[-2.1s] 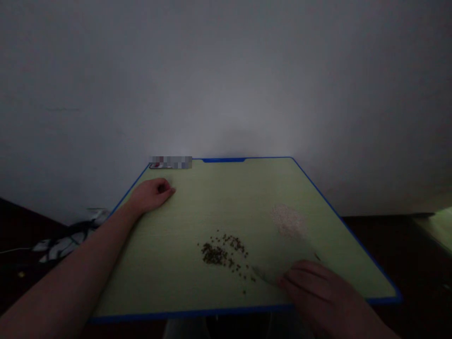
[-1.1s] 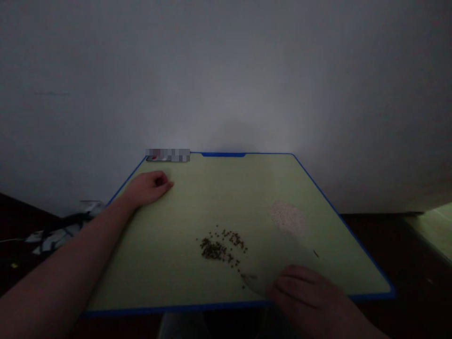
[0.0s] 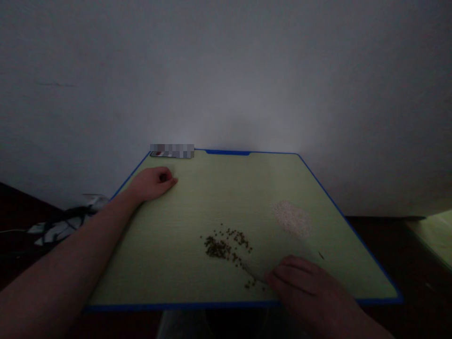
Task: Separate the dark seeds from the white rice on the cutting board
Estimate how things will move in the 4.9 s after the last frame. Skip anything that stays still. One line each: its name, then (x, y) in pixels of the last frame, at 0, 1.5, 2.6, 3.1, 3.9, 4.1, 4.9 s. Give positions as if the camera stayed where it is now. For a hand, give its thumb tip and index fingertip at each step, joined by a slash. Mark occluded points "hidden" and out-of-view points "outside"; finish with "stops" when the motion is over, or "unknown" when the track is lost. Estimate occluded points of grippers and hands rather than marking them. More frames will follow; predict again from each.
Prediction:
clear plastic protractor: (254, 273) (259, 272) (254, 280) (254, 285) (252, 295) (250, 298) (260, 287)
right hand: (282, 288)/(262, 282) (287, 290)/(268, 281) (278, 292)/(262, 288) (275, 301)/(257, 295) (280, 317)/(262, 308) (279, 323)/(262, 314) (279, 283)/(268, 289)

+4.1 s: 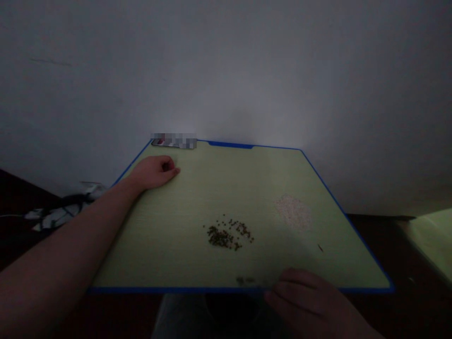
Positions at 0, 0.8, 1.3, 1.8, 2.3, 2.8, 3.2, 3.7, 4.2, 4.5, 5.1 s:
clear plastic protractor: (253, 283) (261, 274) (248, 275) (247, 280) (232, 291) (243, 276) (244, 286) (262, 261) (252, 263) (281, 247) (277, 235)
right hand: (282, 306)/(264, 298) (280, 271)/(269, 277) (267, 269)/(253, 273) (269, 288)/(251, 288) (251, 296)/(238, 296) (267, 304)/(250, 293) (266, 310)/(253, 300) (281, 296)/(261, 277) (275, 298)/(253, 279) (299, 279)/(281, 261) (297, 258)/(281, 246)

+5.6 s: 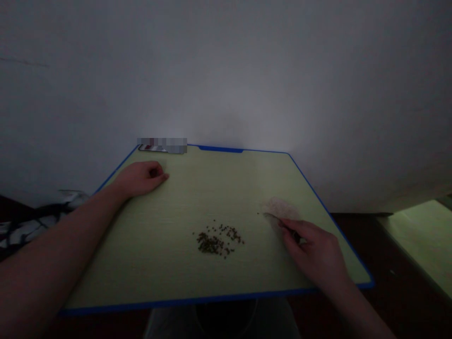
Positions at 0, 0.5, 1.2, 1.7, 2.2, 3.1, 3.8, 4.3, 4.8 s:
clear plastic protractor: (275, 221) (273, 220) (259, 214) (253, 230) (256, 252) (247, 254) (248, 236) (265, 201) (252, 203)
right hand: (289, 227)/(278, 222) (283, 235)/(274, 229) (266, 222)/(258, 216) (266, 242)/(255, 238) (274, 268)/(261, 261) (264, 271)/(250, 262) (261, 248)/(249, 242) (272, 205)/(264, 203) (262, 209)/(255, 207)

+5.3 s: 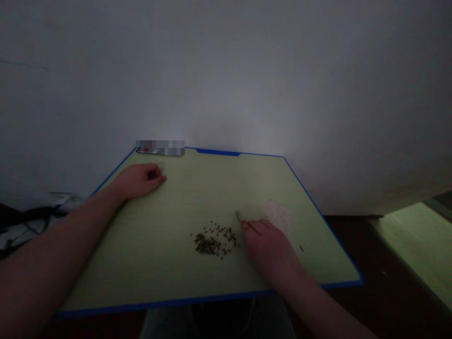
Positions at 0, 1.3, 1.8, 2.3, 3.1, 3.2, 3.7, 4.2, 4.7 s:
clear plastic protractor: (241, 219) (255, 230) (252, 226) (249, 223) (242, 231) (236, 235) (246, 255) (256, 250) (251, 262)
right hand: (251, 234)/(240, 225) (265, 240)/(255, 235) (258, 234)/(249, 228) (258, 237)/(249, 230) (251, 238)/(240, 234) (250, 243)/(239, 239) (265, 271)/(252, 264) (275, 263)/(262, 258) (274, 268)/(259, 265)

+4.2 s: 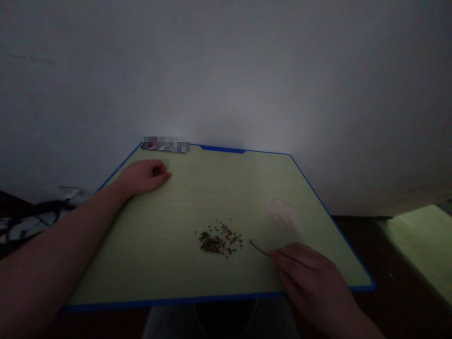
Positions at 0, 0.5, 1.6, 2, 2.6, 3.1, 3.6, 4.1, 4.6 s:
clear plastic protractor: (263, 250) (258, 263) (251, 261) (250, 266) (243, 275) (233, 297) (253, 258) (239, 298) (220, 300)
right hand: (283, 265)/(269, 259) (282, 270)/(267, 266) (276, 270)/(260, 266) (277, 274)/(259, 272) (268, 288)/(250, 281) (259, 301)/(244, 298) (277, 277)/(262, 271) (262, 302)/(243, 306) (240, 305)/(223, 309)

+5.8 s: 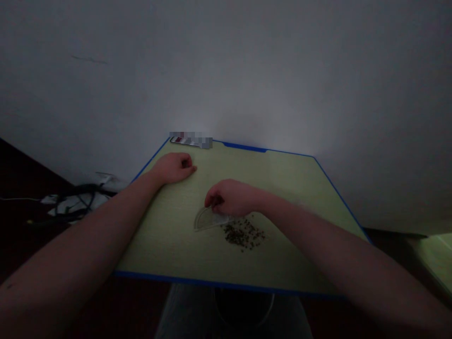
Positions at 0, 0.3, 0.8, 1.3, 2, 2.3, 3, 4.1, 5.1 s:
clear plastic protractor: (210, 219) (216, 238) (233, 231) (242, 219) (259, 228) (257, 229) (250, 245) (226, 225) (198, 261)
pile of dark seeds: (242, 234) (241, 241) (240, 241) (241, 236) (243, 236) (242, 236) (241, 237) (239, 242) (242, 248)
right hand: (217, 210)/(206, 209) (226, 225)/(213, 225) (246, 227)/(235, 225) (250, 218)/(241, 213) (263, 224)/(255, 218) (260, 227)/(250, 220) (265, 251)/(247, 244) (240, 221)/(228, 219) (203, 242)/(187, 254)

